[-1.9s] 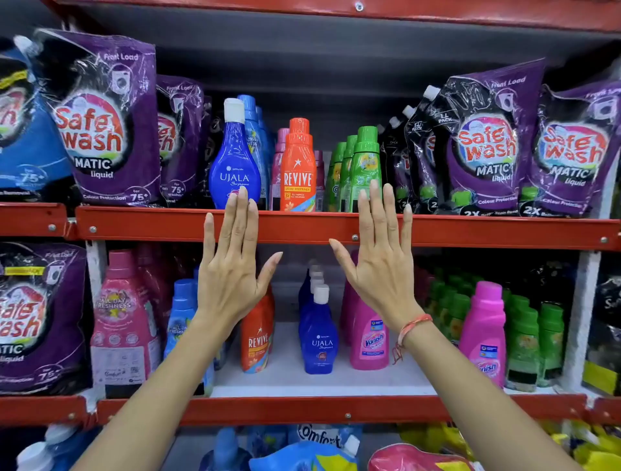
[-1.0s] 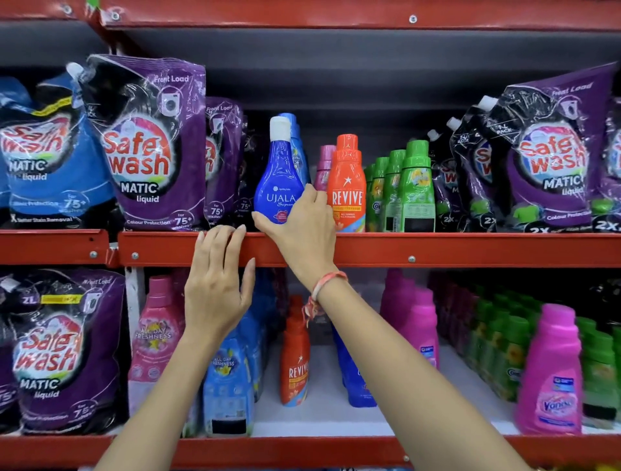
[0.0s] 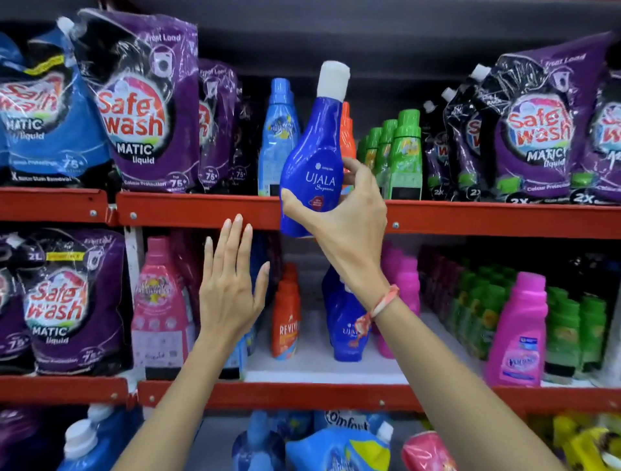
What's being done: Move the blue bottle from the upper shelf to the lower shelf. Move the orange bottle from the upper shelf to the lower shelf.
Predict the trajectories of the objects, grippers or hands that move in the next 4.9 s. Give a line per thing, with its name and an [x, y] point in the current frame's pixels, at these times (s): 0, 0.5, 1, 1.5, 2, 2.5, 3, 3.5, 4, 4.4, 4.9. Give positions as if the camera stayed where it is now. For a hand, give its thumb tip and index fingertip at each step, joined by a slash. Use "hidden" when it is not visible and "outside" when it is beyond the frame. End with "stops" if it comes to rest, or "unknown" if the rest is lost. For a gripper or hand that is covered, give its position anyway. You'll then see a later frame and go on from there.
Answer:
dark blue Ujala bottle with white cap: [315, 159] [348, 294] [357, 332] [360, 337] stops
orange Revive bottle: [347, 146] [347, 146] [347, 146] [347, 146] [347, 146] [336, 152] [354, 158] [334, 271] [301, 328] [291, 338] [291, 341]
left hand: [263, 260]/[244, 226] [287, 355]/[274, 321] [290, 377]/[270, 361] [298, 385]/[264, 370] [299, 386]/[262, 378] [297, 388]/[259, 383] [294, 401]/[254, 397] [299, 389]/[260, 379] stops
right hand: [283, 191]/[340, 156] [325, 320]/[363, 281] [339, 360]/[370, 325] [343, 370]/[369, 333] [353, 202]/[359, 188] [322, 181]/[346, 182] [336, 175]/[350, 182] [313, 295]/[338, 286] [284, 348]/[312, 337] [278, 358]/[304, 346] [340, 358]/[344, 360]

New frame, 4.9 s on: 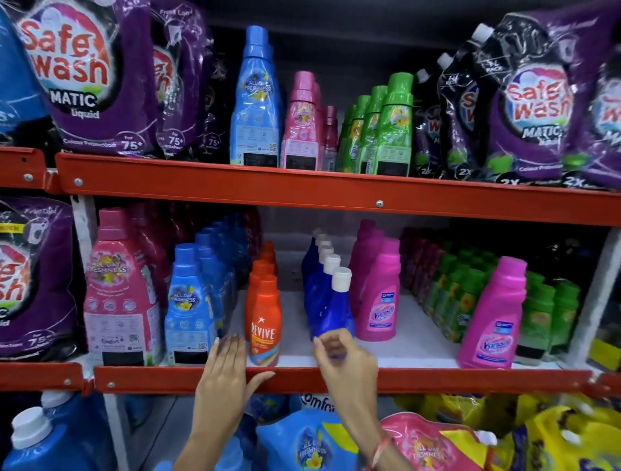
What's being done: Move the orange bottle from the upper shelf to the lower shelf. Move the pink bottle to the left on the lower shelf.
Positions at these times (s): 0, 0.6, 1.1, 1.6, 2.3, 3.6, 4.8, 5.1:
pink Vanish bottle: [496, 317] [501, 313] [475, 312] [405, 311] stops
left hand: [269, 371]/[234, 360] [271, 370]/[235, 355] [269, 370]/[231, 356] [270, 372]/[232, 360] [273, 367]/[249, 340] [240, 330]/[257, 328] [312, 331]/[320, 326] [361, 327]/[379, 340]
right hand: [316, 343]/[320, 346] [460, 340]/[520, 339] [439, 326]/[484, 324] [376, 337]/[405, 318] [360, 338]/[363, 329] [336, 324]/[321, 329] [402, 318]/[383, 337] [428, 310]/[423, 312]

